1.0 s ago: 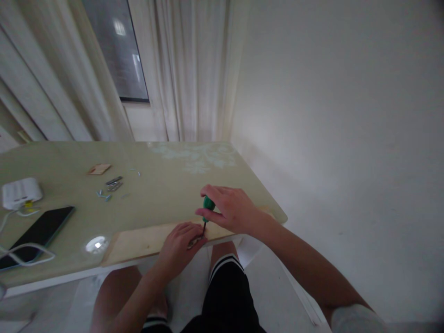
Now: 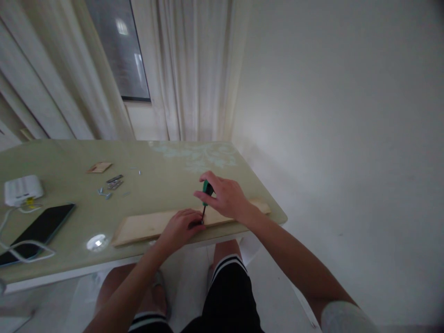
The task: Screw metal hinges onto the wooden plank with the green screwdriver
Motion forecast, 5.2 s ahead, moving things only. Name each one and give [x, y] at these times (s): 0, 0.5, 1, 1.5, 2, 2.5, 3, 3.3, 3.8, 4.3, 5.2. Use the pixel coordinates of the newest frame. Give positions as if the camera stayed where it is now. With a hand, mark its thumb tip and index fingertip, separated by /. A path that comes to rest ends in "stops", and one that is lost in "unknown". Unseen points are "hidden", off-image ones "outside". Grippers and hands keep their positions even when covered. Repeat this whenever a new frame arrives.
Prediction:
green-handled screwdriver: [206, 197] [203, 169] [206, 166] [207, 167] [204, 166] [209, 168] [205, 167] stops
long wooden plank: [196, 221] [198, 195] [199, 191] stops
small metal hinge: [196, 223] [197, 210] [197, 198] [197, 188] stops
left hand: [204, 225]/[203, 224] [206, 195]/[203, 196] [206, 193]/[205, 195] stops
right hand: [199, 191]/[199, 181] [195, 162]/[199, 158] [199, 159]/[207, 151] [205, 162]/[206, 155] [202, 165]/[203, 160] [201, 165]/[204, 159] [202, 165]/[207, 161] [200, 167]/[205, 160] [200, 168]/[206, 161] [200, 167]/[208, 162] [207, 162]/[203, 159]

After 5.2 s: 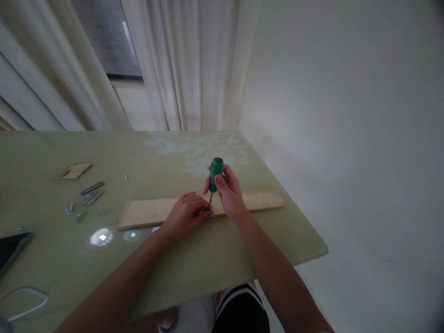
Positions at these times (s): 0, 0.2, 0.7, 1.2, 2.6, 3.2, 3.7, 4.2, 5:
right hand: [216, 176]/[209, 169] [215, 178]/[201, 171] [214, 177]/[205, 174] [208, 184]/[204, 177] [208, 183]/[206, 176] [212, 176]/[202, 183] [211, 178]/[200, 181] [210, 180]/[200, 178] [214, 179]/[204, 177]

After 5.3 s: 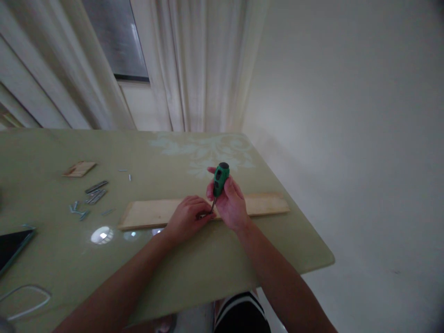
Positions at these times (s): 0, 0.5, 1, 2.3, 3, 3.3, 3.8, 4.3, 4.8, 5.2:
green-handled screwdriver: [219, 186] [247, 173] [236, 178] [235, 178] [235, 178] [234, 179] [231, 180] [232, 183] [228, 183] [222, 185]
small metal hinge: [203, 216] [203, 216] [203, 216] [203, 214] [190, 200] [195, 215] stops
left hand: [214, 214]/[210, 217] [213, 214]/[212, 216] [215, 214]/[211, 216] [215, 214]/[210, 216] [204, 198]/[202, 200] [204, 202]/[203, 204] [202, 204]/[202, 205] [203, 205]/[204, 205] [199, 205]/[202, 204] [189, 191]/[186, 189]
right hand: [228, 177]/[210, 171] [259, 163]/[248, 159] [246, 167]/[234, 162] [243, 167]/[232, 163] [243, 166]/[234, 162] [242, 166]/[232, 163] [238, 168]/[229, 164] [240, 167]/[235, 169] [232, 166]/[237, 169] [224, 169]/[232, 172]

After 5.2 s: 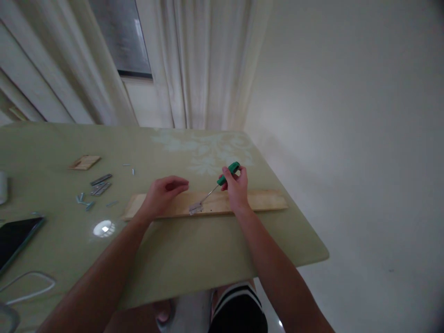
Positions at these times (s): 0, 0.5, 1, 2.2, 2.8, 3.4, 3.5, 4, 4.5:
green-handled screwdriver: [222, 181] [226, 181] [229, 181] [232, 183] [232, 183] [231, 183] [230, 182] [228, 191] [230, 207]
small metal hinge: [196, 209] [196, 209] [196, 209] [200, 204] [194, 191] [189, 189] [191, 188] [177, 176] [178, 174]
left hand: [190, 186]/[187, 185] [135, 175]/[134, 178] [143, 176]/[139, 182] [200, 204]/[203, 206] [195, 191]/[194, 193] [189, 191]/[188, 193] [189, 189]/[187, 191] [176, 176]/[172, 177] [177, 175]/[174, 176]
right hand: [224, 165]/[232, 169] [229, 163]/[234, 168] [233, 163]/[237, 169] [238, 164]/[238, 173] [238, 164]/[238, 172] [236, 163]/[237, 171] [236, 163]/[236, 169] [235, 168]/[224, 156] [237, 184]/[215, 164]

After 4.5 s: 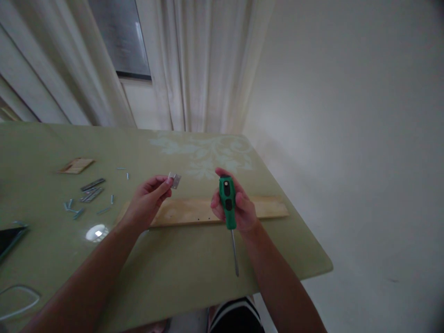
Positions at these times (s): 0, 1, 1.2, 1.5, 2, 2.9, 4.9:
green-handled screwdriver: [230, 218] [227, 221] [227, 222] [227, 202] [227, 193] [225, 183] [109, 185]
small metal hinge: [175, 180] [175, 180] [175, 181] [170, 182] [118, 184] [123, 183] [126, 187]
left hand: [173, 182]/[171, 182] [173, 181]/[170, 182] [173, 182]/[171, 183] [170, 182]/[164, 180] [128, 182]/[118, 186] [125, 185]/[123, 182] [128, 184]/[126, 193]
right hand: [238, 194]/[215, 171] [240, 208]/[212, 179] [242, 210]/[214, 179] [234, 181]/[221, 169] [232, 170]/[228, 168] [235, 167]/[238, 175] [220, 178]/[218, 174]

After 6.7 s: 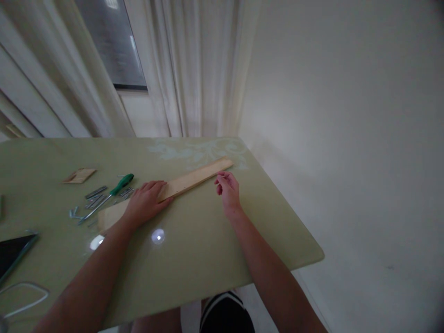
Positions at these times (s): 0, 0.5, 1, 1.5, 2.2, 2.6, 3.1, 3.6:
long wooden plank: [175, 188] [174, 187] [173, 188] [165, 186] [157, 185] stops
left hand: [171, 196]/[166, 185] [170, 191]/[159, 205] [169, 191]/[163, 193] [167, 193]/[157, 181] unknown
right hand: [218, 175]/[219, 176] [212, 179]/[222, 190] [215, 181]/[225, 189] [213, 180]/[223, 190] [181, 204]/[167, 224] [186, 195]/[173, 215] unknown

